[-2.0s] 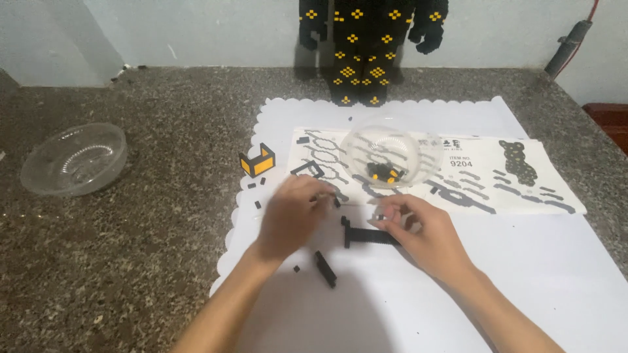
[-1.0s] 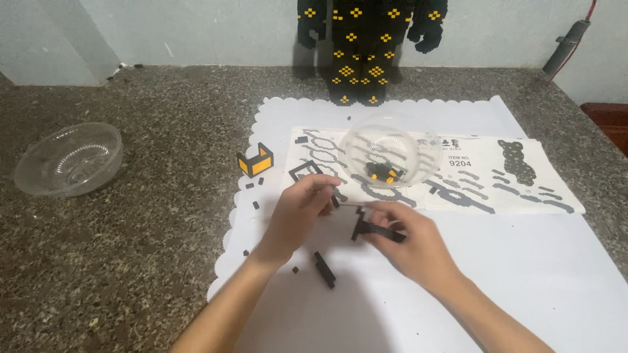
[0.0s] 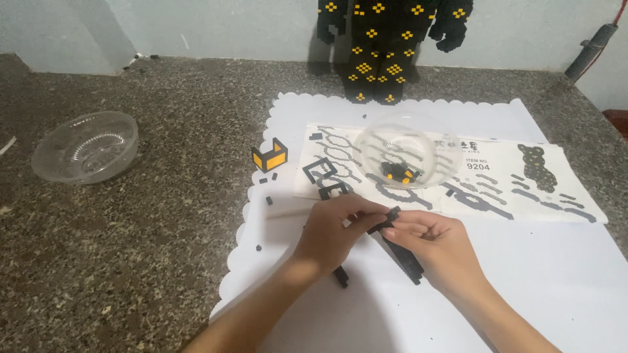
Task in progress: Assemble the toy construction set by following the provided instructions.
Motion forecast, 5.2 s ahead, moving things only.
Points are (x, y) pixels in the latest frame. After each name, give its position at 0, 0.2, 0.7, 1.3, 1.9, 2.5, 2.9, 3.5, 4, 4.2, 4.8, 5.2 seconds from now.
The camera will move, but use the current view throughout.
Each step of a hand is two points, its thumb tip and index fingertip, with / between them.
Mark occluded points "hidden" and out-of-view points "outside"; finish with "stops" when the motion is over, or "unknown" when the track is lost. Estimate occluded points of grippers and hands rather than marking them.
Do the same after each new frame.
left hand: (381, 215)/(387, 213) (381, 216)/(386, 213) (382, 219)/(387, 216) (383, 221)/(387, 216) (384, 222)/(389, 217) (384, 224)/(392, 217) (382, 226)/(389, 216) (381, 226)/(390, 214) (385, 228)/(392, 216) stops

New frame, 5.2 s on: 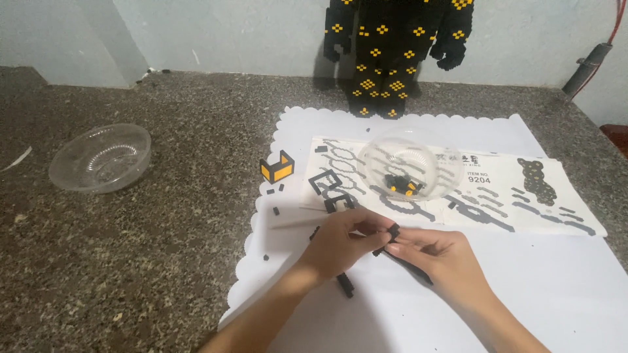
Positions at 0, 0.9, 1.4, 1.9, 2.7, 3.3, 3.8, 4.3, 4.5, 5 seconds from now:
long black T-shaped brick assembly: (406, 261) (402, 263) (404, 263) (401, 261) (395, 205) (423, 208) (424, 202) (421, 204) (420, 206) (425, 204)
left hand: (387, 237)/(391, 230) (383, 234)/(389, 219) (384, 234)/(388, 218) (385, 234)/(387, 220) (356, 199)/(359, 189) (375, 218)/(381, 210) (299, 174)/(306, 172) (276, 211)/(280, 219) (268, 209)/(278, 223) (262, 147)/(271, 142)
right hand: (389, 247)/(379, 238) (387, 251)/(377, 232) (388, 249)/(377, 231) (387, 250)/(377, 232) (409, 225)/(400, 216) (411, 223)/(402, 225) (413, 218)/(404, 222) (407, 220)/(413, 236) (405, 222)/(412, 238) (413, 214)/(409, 227)

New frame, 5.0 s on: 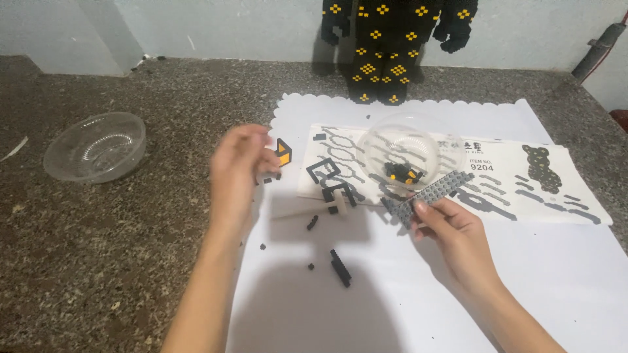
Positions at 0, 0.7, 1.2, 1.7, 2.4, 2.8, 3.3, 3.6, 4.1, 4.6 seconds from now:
long black T-shaped brick assembly: (430, 195) (432, 191) (418, 198) (407, 200) (395, 207) (398, 243) (403, 245) (397, 250) (395, 251) (396, 256)
left hand: (260, 137)/(270, 132) (262, 175)/(268, 180) (286, 189)/(292, 190) (344, 192)/(348, 198) (351, 209)/(357, 198) (369, 227)/(374, 225) (355, 211)/(365, 202) (364, 219)/(372, 210) (360, 218)/(368, 209) (371, 230)/(372, 220)
right hand: (418, 206)/(413, 219) (427, 195)/(411, 209) (416, 212)/(418, 202) (418, 203)/(417, 216) (407, 217)/(390, 223) (406, 223)/(392, 211) (399, 234)/(395, 215) (394, 238)/(391, 218) (393, 239)/(389, 219) (390, 240)/(387, 222)

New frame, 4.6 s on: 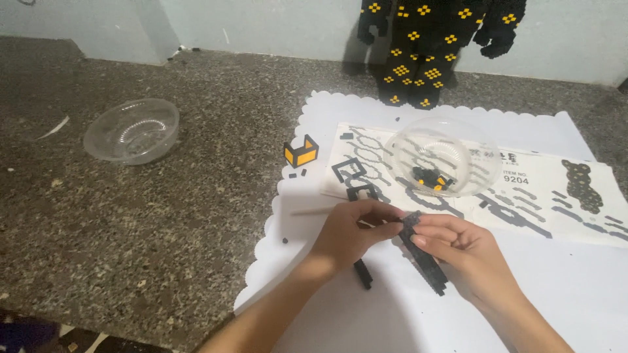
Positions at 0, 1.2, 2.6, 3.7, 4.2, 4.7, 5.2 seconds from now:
long black T-shaped brick assembly: (424, 257) (423, 253) (410, 254) (434, 238) (432, 239) (428, 243) (425, 243)
left hand: (401, 228)/(402, 218) (401, 228)/(401, 218) (386, 226)/(388, 221) (252, 164)/(261, 156) (302, 163)/(311, 155) (344, 174)/(351, 169) (371, 191)/(375, 189)
right hand: (418, 241)/(415, 223) (421, 239)/(421, 222) (402, 224)/(393, 228) (433, 209)/(418, 214) (431, 208)/(415, 216) (424, 212)/(411, 220) (420, 214)/(405, 220)

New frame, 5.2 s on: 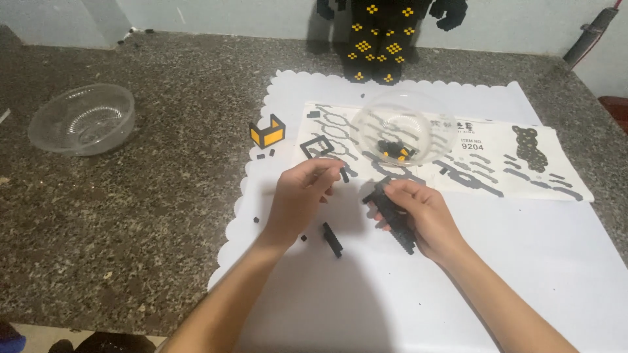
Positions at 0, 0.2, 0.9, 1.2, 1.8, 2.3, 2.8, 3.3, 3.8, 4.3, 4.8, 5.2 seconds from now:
long black T-shaped brick assembly: (392, 216) (389, 216) (390, 214) (390, 218) (387, 217) (397, 218) (410, 220) (405, 225) (408, 219) stops
left hand: (338, 169)/(342, 167) (341, 171)/(342, 169) (348, 177)/(349, 176) (345, 171)/(347, 177) (320, 177)/(327, 172) (364, 173)/(361, 172) (355, 170)/(357, 168) (362, 175)/(360, 176) (377, 184)/(383, 182) (389, 184)/(393, 181) (385, 189)/(394, 179) (388, 192)/(393, 184)
right hand: (386, 188)/(373, 196) (385, 188)/(373, 194) (382, 190)/(371, 188) (377, 196)/(369, 189) (373, 195)/(367, 187) (384, 191)/(384, 183) (398, 195)/(386, 187) (388, 206)/(379, 194) (402, 201)/(392, 200) (408, 202)/(407, 201) stops

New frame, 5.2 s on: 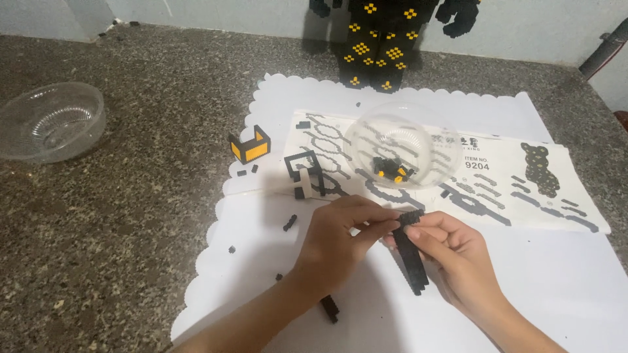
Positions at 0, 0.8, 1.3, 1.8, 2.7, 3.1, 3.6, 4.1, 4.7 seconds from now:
small white plastic hammer: (284, 186) (284, 186) (284, 186) (284, 186) (284, 187) (320, 199) (367, 232) (362, 228) (372, 234)
left hand: (393, 227)/(399, 217) (392, 225)/(395, 221) (391, 230)/(390, 220) (391, 235)/(397, 216) (270, 202)/(280, 192) (330, 205)/(340, 202) (355, 232)/(362, 234) (354, 229)/(358, 233) (362, 240)/(366, 241)
right hand: (414, 233)/(411, 231) (410, 234)/(412, 236) (409, 239)/(411, 239) (408, 240)/(404, 217) (390, 255)/(386, 227) (393, 255)/(383, 220) (399, 255)/(391, 221) (401, 256)/(395, 226) (402, 255)/(394, 227)

